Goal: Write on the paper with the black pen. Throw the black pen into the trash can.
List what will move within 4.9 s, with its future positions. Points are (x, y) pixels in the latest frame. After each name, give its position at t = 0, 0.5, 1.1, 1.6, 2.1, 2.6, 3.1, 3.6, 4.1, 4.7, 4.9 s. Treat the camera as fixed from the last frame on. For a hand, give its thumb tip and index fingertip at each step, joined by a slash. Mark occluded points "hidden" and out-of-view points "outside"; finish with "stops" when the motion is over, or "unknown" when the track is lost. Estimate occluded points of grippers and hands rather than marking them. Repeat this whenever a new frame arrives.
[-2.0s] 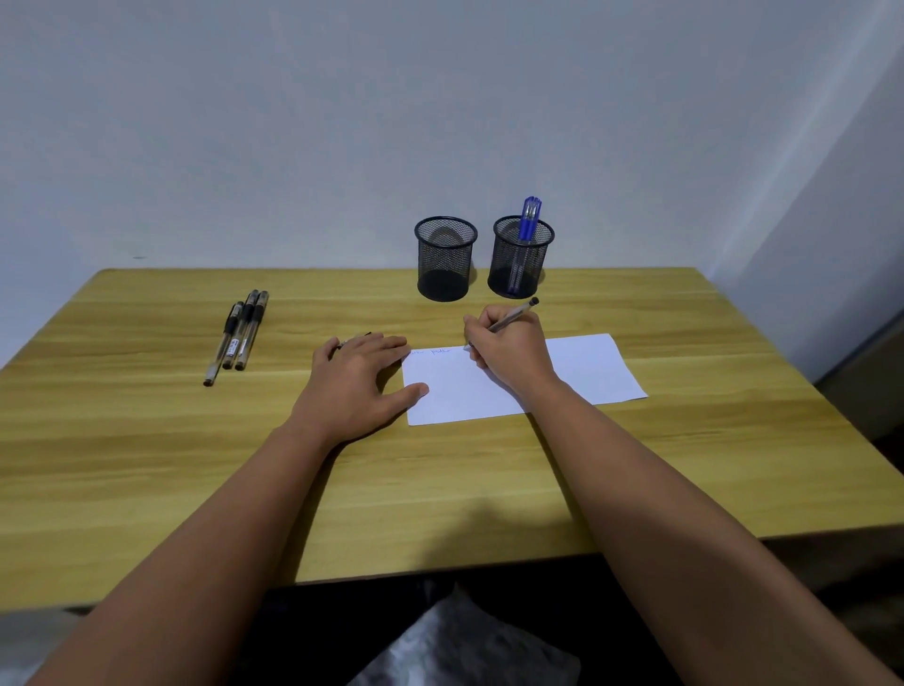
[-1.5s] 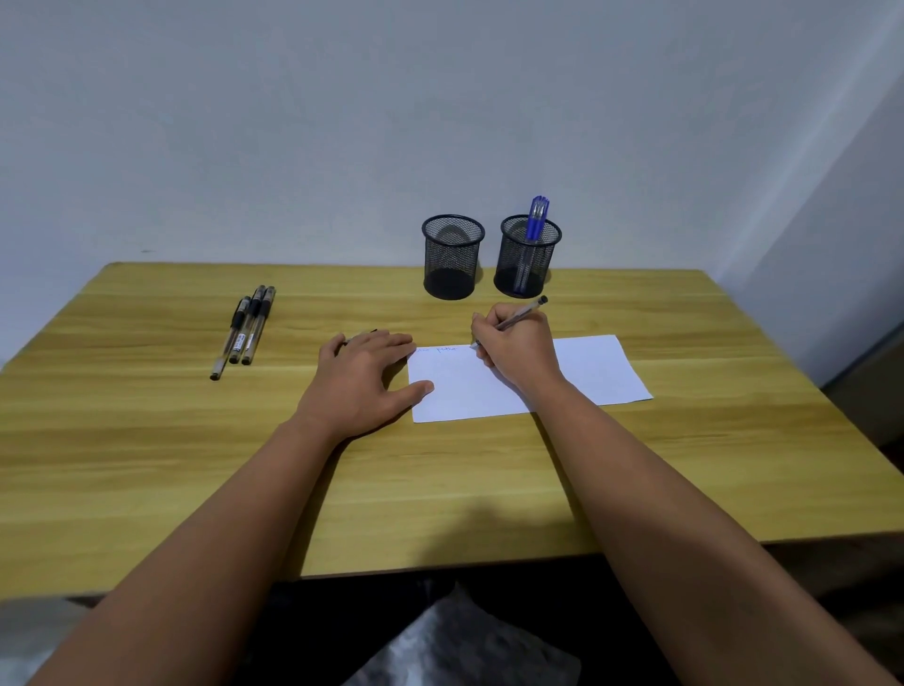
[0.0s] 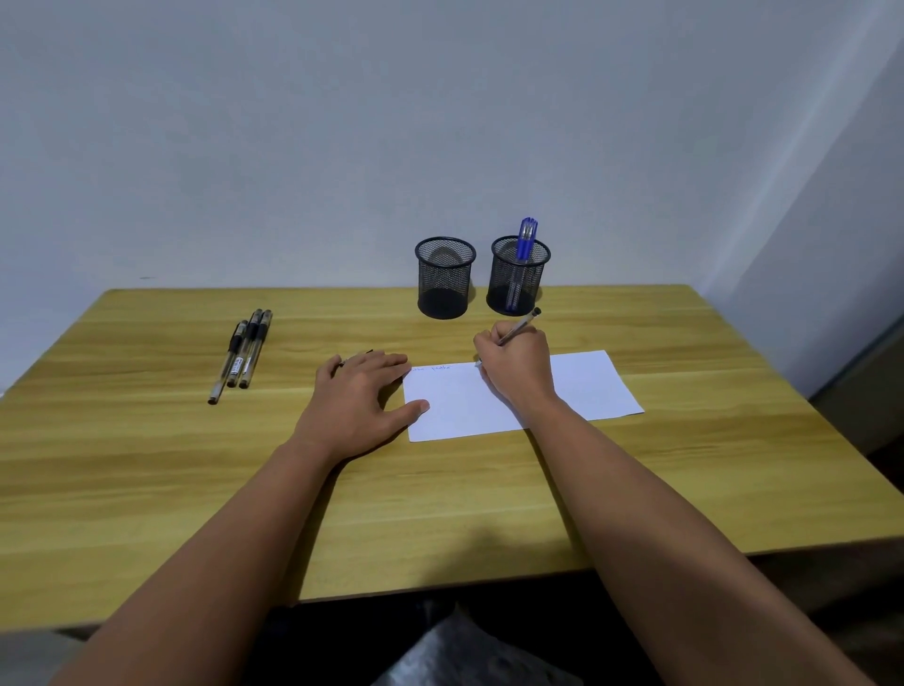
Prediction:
black pen: (510, 334) (508, 338) (512, 326) (481, 321) (471, 319) (479, 293) (481, 336) (799, 363) outside hidden hidden
pen cap: (359, 355) (359, 355) (360, 358) (360, 361) (407, 334) (425, 289) hidden hidden hidden hidden hidden
left hand: (422, 401)/(411, 363) (421, 401)/(410, 362) (416, 387)/(409, 355) (358, 357)/(361, 354) (400, 334)/(412, 331) (410, 279)/(415, 278) (437, 296)/(448, 287) (735, 404)/(708, 367) (864, 494)/(809, 438) (866, 494)/(812, 440) (861, 495)/(798, 464)
right hand: (482, 339)/(499, 361) (483, 339)/(502, 360) (476, 317)/(483, 336) (458, 315)/(451, 322) (451, 314)/(447, 319) (472, 294)/(476, 296) (478, 342)/(474, 342) (797, 382)/(778, 385) (893, 629)/outside outside outside

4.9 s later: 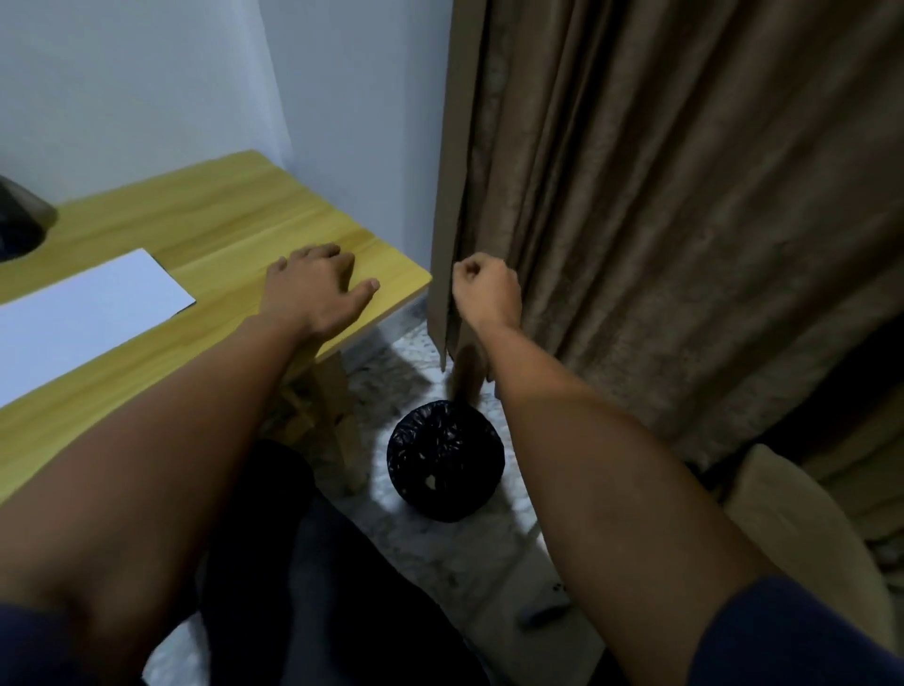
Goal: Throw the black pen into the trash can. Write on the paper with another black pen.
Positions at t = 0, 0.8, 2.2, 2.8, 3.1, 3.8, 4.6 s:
left hand: (374, 280)/(349, 277) outside outside outside outside outside outside
right hand: (463, 267)/(457, 276) outside outside outside outside outside outside

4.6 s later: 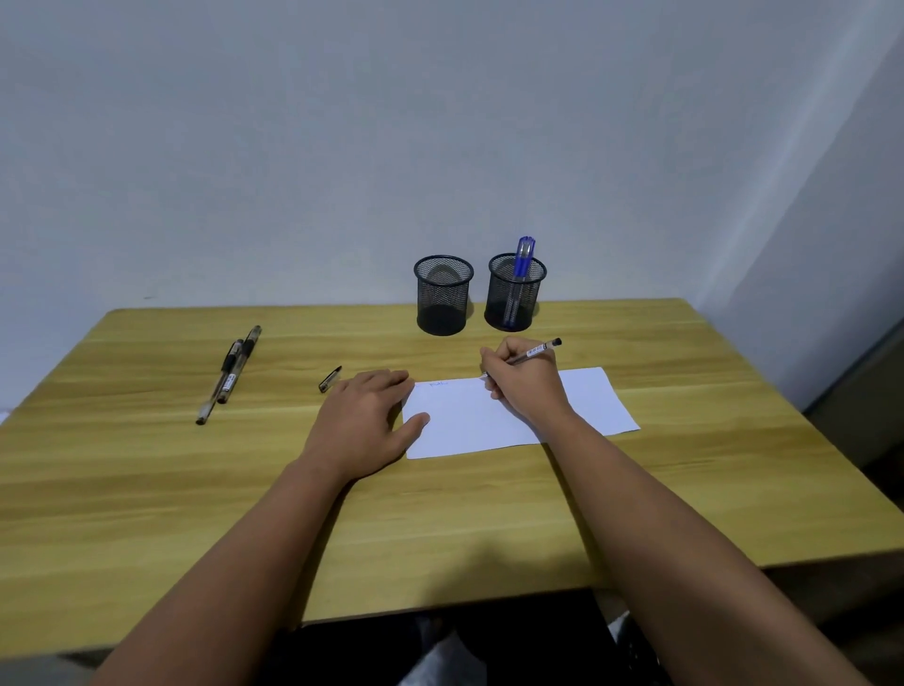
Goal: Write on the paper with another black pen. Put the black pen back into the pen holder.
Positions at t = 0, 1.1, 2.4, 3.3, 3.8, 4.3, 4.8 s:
black pen: (521, 358) (517, 358) (524, 357) (524, 355) (536, 334) (476, 337) (444, 353)
pen cap: (329, 378) (329, 378) (329, 378) (329, 378) (329, 378) (335, 381) (382, 361)
left hand: (420, 418)/(410, 389) (421, 417)/(411, 386) (423, 418)/(413, 387) (423, 417)/(413, 388) (424, 415)/(412, 389) (333, 383)/(327, 383) (371, 366)/(379, 358)
right hand: (485, 353)/(500, 377) (483, 356)/(498, 380) (492, 355)/(508, 380) (497, 357)/(515, 378) (492, 329)/(509, 352) (452, 334)/(454, 339) (440, 351)/(437, 354)

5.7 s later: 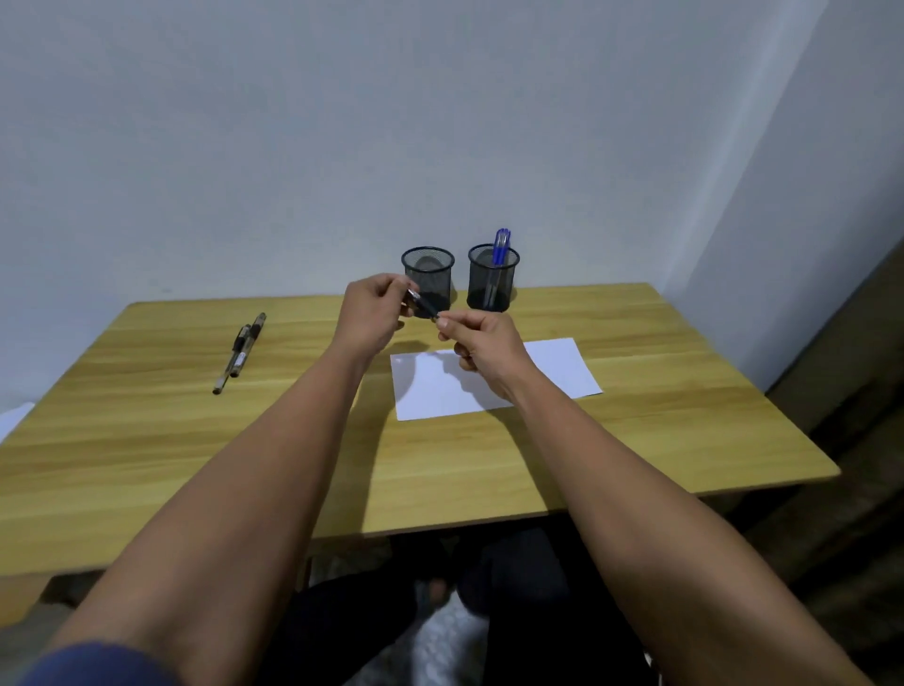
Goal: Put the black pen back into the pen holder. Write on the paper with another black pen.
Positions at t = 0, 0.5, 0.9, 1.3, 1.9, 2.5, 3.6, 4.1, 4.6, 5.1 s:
black pen: (439, 318) (468, 229) (427, 233) (424, 263) stops
black pen: (249, 345) (249, 345) (249, 345) (249, 345) (245, 334) (280, 348) (466, 277) (550, 284) (522, 320) (521, 334)
left hand: (403, 280)/(418, 292) (419, 259)/(398, 231) (441, 285)/(415, 262) (432, 284)/(401, 262) (255, 325)/(248, 320) (271, 344)/(267, 344) (431, 293)/(433, 328) (367, 340)/(361, 347) (417, 383)/(414, 364) (415, 384)/(406, 362)
right hand: (441, 325)/(436, 320) (464, 235)/(465, 234) (426, 242)/(429, 237) (424, 240)/(431, 224) (309, 291)/(304, 296) (292, 333)/(285, 336) (454, 275)/(448, 291) (525, 278)/(524, 289) (495, 325)/(497, 331) (490, 324)/(499, 344)

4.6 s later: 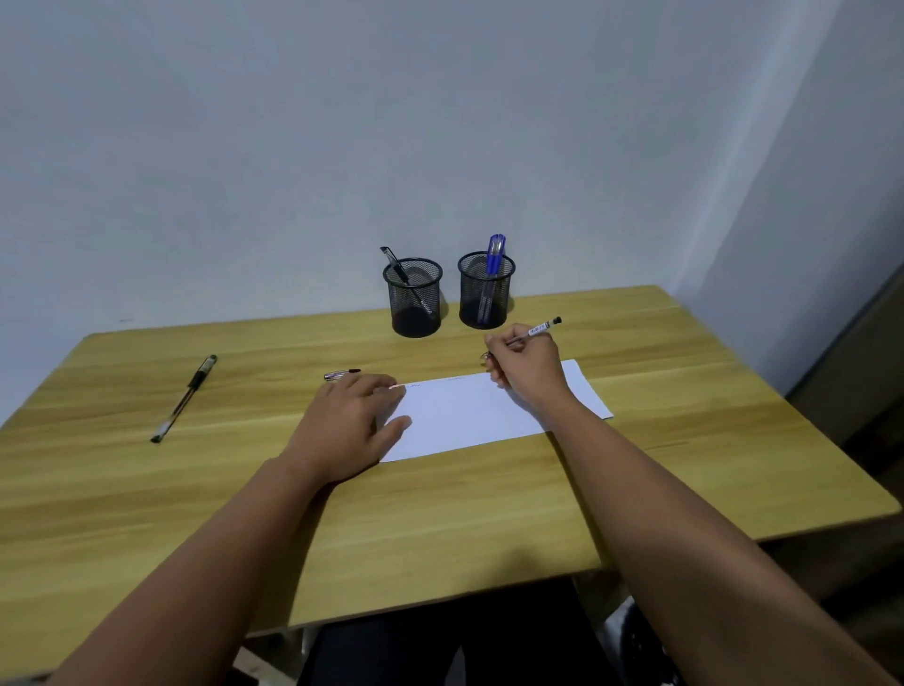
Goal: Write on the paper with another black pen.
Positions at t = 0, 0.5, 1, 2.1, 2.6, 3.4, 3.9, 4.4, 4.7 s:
black pen: (521, 338) (519, 355) (514, 357) (523, 352) (515, 355) (522, 351) (520, 350) (520, 350) (542, 344)
right hand: (490, 345)/(493, 353) (484, 346)/(496, 368) (480, 354)/(494, 377) (483, 343)/(495, 372) (478, 359)/(493, 377) (491, 349)/(507, 375) (493, 355)/(506, 375) (495, 351)/(509, 374) (504, 339)/(517, 357)

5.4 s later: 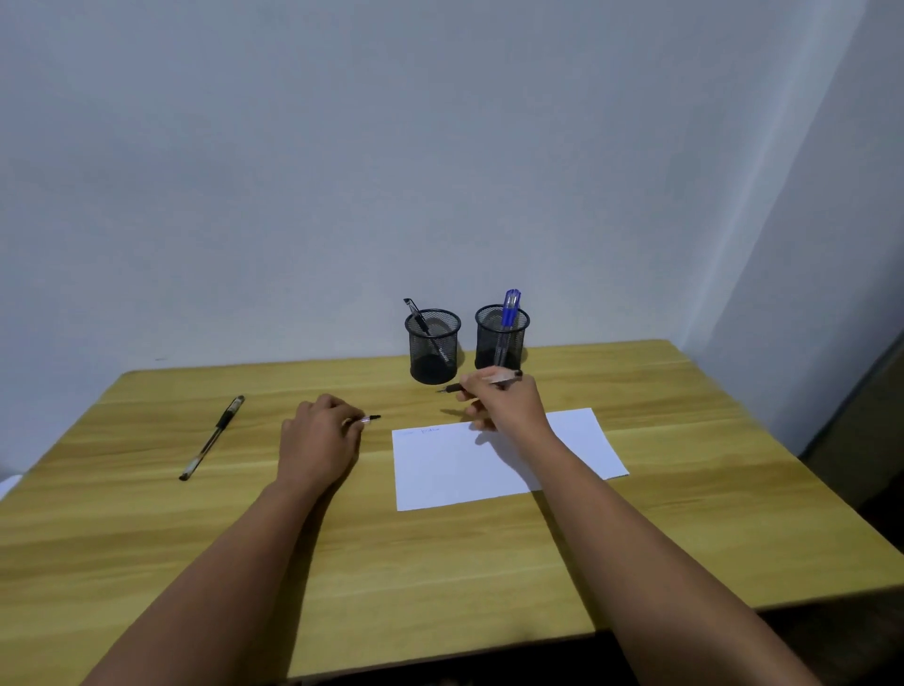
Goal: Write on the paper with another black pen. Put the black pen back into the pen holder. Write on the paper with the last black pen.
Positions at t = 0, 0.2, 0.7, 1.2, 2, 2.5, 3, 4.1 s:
black pen: (482, 382) (465, 396) (459, 397) (456, 404) (479, 312) (430, 304) hidden (423, 334)
black pen: (212, 437) (212, 437) (212, 437) (212, 437) (212, 437) (212, 437) (212, 437) (355, 373)
pen cap: (364, 419) (376, 407) (409, 399) hidden hidden hidden hidden hidden
left hand: (359, 422)/(361, 418) (371, 411)/(377, 407) (403, 404)/(411, 396) (411, 364)/(412, 372) (413, 340)/(390, 319) (450, 346)/(422, 336) (360, 355)/(342, 343) (325, 368)/(319, 330)
right hand: (467, 382)/(464, 387) (458, 396)/(454, 400) (452, 395)/(449, 396) (457, 404)/(454, 406) (473, 315)/(476, 321) (429, 312)/(437, 321) (386, 294)/(386, 306) (373, 389)/(374, 387)

